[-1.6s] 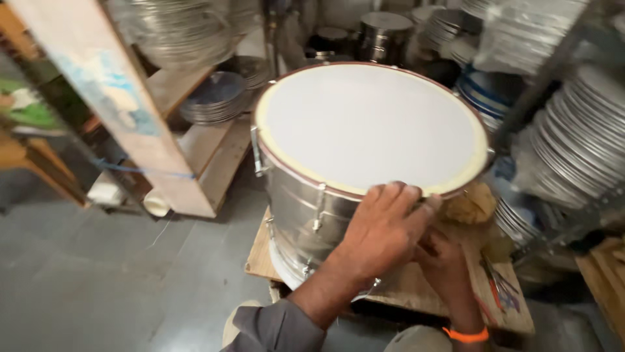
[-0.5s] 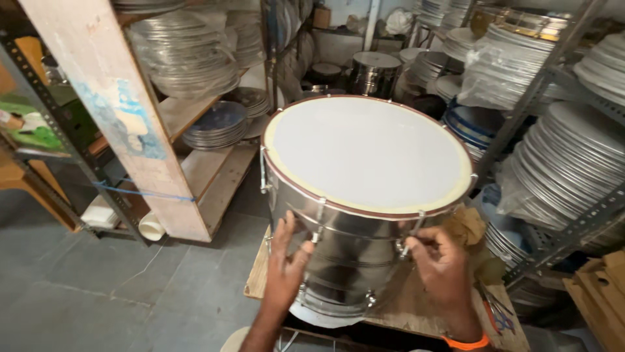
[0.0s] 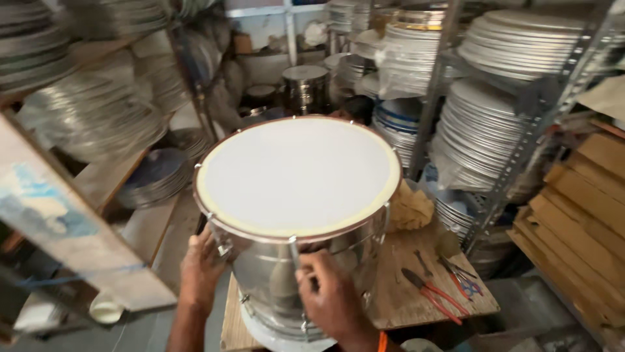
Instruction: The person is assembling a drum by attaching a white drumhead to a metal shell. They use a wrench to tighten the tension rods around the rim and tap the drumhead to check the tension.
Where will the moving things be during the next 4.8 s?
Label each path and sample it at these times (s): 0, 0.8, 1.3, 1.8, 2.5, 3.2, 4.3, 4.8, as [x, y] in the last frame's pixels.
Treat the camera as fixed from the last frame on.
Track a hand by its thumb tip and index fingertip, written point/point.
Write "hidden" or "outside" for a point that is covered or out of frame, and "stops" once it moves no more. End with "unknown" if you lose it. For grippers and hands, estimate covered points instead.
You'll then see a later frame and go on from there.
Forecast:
metal drum with white drumhead: [298, 210] [302, 202] [313, 185] [313, 184] [308, 192] [307, 191] [307, 198] [316, 200]
left hand: [192, 236]/[212, 225] [373, 218]/[370, 210] [350, 224]/[347, 213] [350, 221]/[347, 214] [382, 212]/[376, 210] [377, 226]/[379, 205] [379, 222]/[378, 210] [384, 226]/[384, 215]
right hand: [298, 275]/[300, 262] [374, 255]/[383, 244] [408, 146]/[405, 133] [372, 155]/[376, 132] [367, 265]/[374, 257] [369, 255]/[380, 246] [378, 254]/[383, 250] [391, 257]/[390, 252]

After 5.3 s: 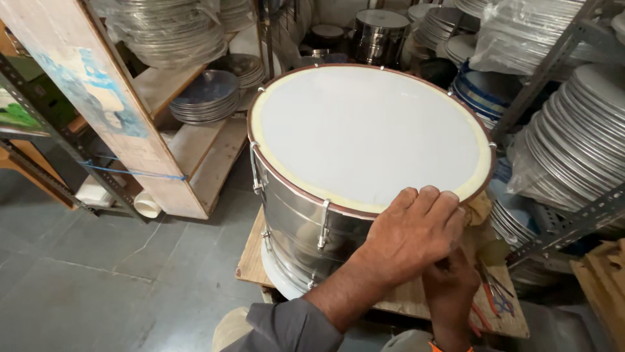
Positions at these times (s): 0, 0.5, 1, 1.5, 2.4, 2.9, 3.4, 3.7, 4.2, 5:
metal drum with white drumhead: [363, 174] [359, 168] [354, 161] [353, 158] [350, 160] [352, 172] [357, 182] [361, 182] [355, 186] [356, 175]
small dark tuning wrench: [442, 263] [437, 260] [431, 256] [436, 246] [434, 251] hidden hidden hidden hidden hidden
left hand: [445, 227]/[447, 215] [442, 225]/[443, 213] [438, 219]/[446, 200] [440, 220]/[445, 200] [437, 220]/[443, 200] [378, 242]/[373, 214] [253, 217]/[242, 195] [239, 199]/[247, 182] [229, 158]/[248, 153] [278, 188]/[283, 200]
right hand: [425, 254]/[434, 243] [424, 251]/[431, 242] [417, 246]/[426, 249] [417, 242]/[420, 238] [417, 244]/[427, 246] [426, 244]/[433, 231] [433, 232]/[434, 233] [431, 235]/[435, 237] [379, 259]/[382, 252] [371, 259]/[367, 246]

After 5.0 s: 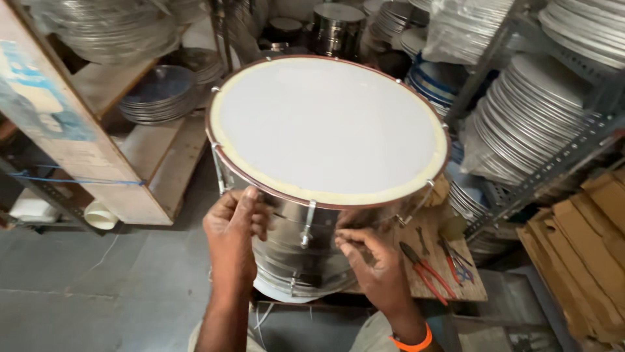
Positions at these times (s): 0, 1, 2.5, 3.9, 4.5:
metal drum with white drumhead: [324, 166] [323, 168] [326, 145] [326, 165] [312, 174]
left hand: [247, 185]/[254, 197] [329, 219]/[334, 197] [412, 193]/[422, 177] [311, 253]/[297, 245] [305, 248]/[296, 250]
right hand: [345, 246]/[341, 234] [523, 216]/[556, 137] [388, 227]/[398, 227] [437, 217]/[436, 213] [315, 170]/[342, 116]

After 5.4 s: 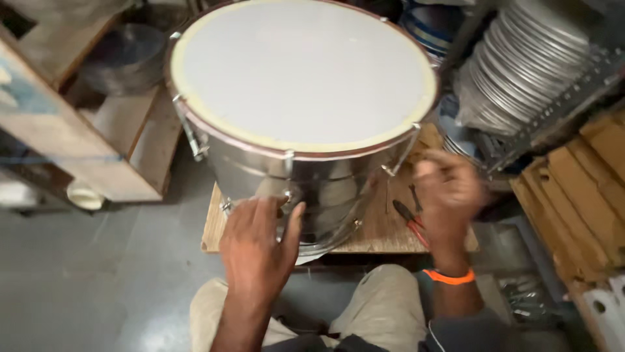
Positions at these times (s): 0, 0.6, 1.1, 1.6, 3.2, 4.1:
metal drum with white drumhead: [303, 117] [319, 105] [367, 99] [388, 92] [334, 88] [316, 103]
small dark tuning wrench: hidden hidden [371, 195] hidden hidden [346, 200]
left hand: [296, 206]/[279, 201] [227, 172]/[217, 140] [356, 80]/[325, 17] [491, 147]/[486, 84] [478, 104]/[474, 54] [187, 145]/[210, 133]
right hand: [405, 165]/[416, 149] [384, 174]/[396, 169] [358, 195]/[379, 183] [365, 190]/[384, 187] [378, 191]/[379, 175] [332, 196]/[336, 176]

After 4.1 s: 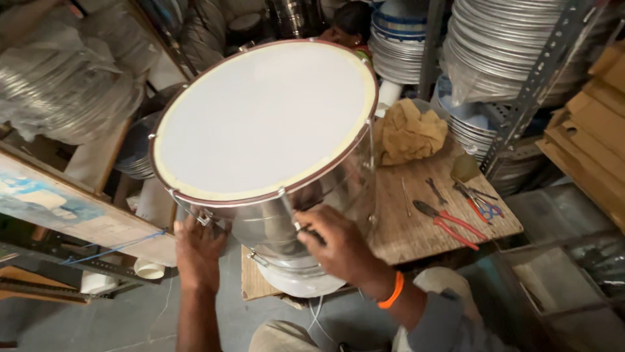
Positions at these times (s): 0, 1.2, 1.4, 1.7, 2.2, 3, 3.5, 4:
metal drum with white drumhead: [269, 154] [283, 136] [299, 133] [300, 123] [302, 123] [258, 146] [261, 150] [275, 144]
small dark tuning wrench: [313, 235] [360, 196] [360, 198] [359, 196] [362, 196] [363, 188] [363, 193] hidden
left hand: [174, 224]/[198, 204] [342, 161]/[348, 145] [357, 130]/[355, 97] [411, 118]/[393, 64] [414, 117]/[389, 70] unknown
right hand: [300, 234]/[297, 215] [344, 198]/[357, 191] [345, 199]/[358, 193] [345, 197]/[358, 191] [347, 199]/[360, 189] [348, 192]/[359, 182] [351, 195]/[367, 188] [349, 191]/[365, 186]

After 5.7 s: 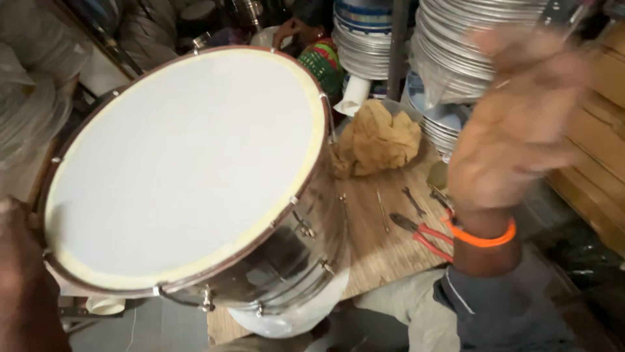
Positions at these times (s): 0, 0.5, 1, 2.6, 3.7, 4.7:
metal drum with white drumhead: hidden [194, 183] [200, 170] [191, 194] [222, 171] [237, 165]
small dark tuning wrench: hidden hidden hidden hidden [335, 232] [324, 249]
right hand: [432, 113]/[415, 51] [456, 93]/outside [311, 245]/[325, 225] [306, 268]/[307, 250] [321, 231]/[330, 222] [306, 253]/[323, 245]

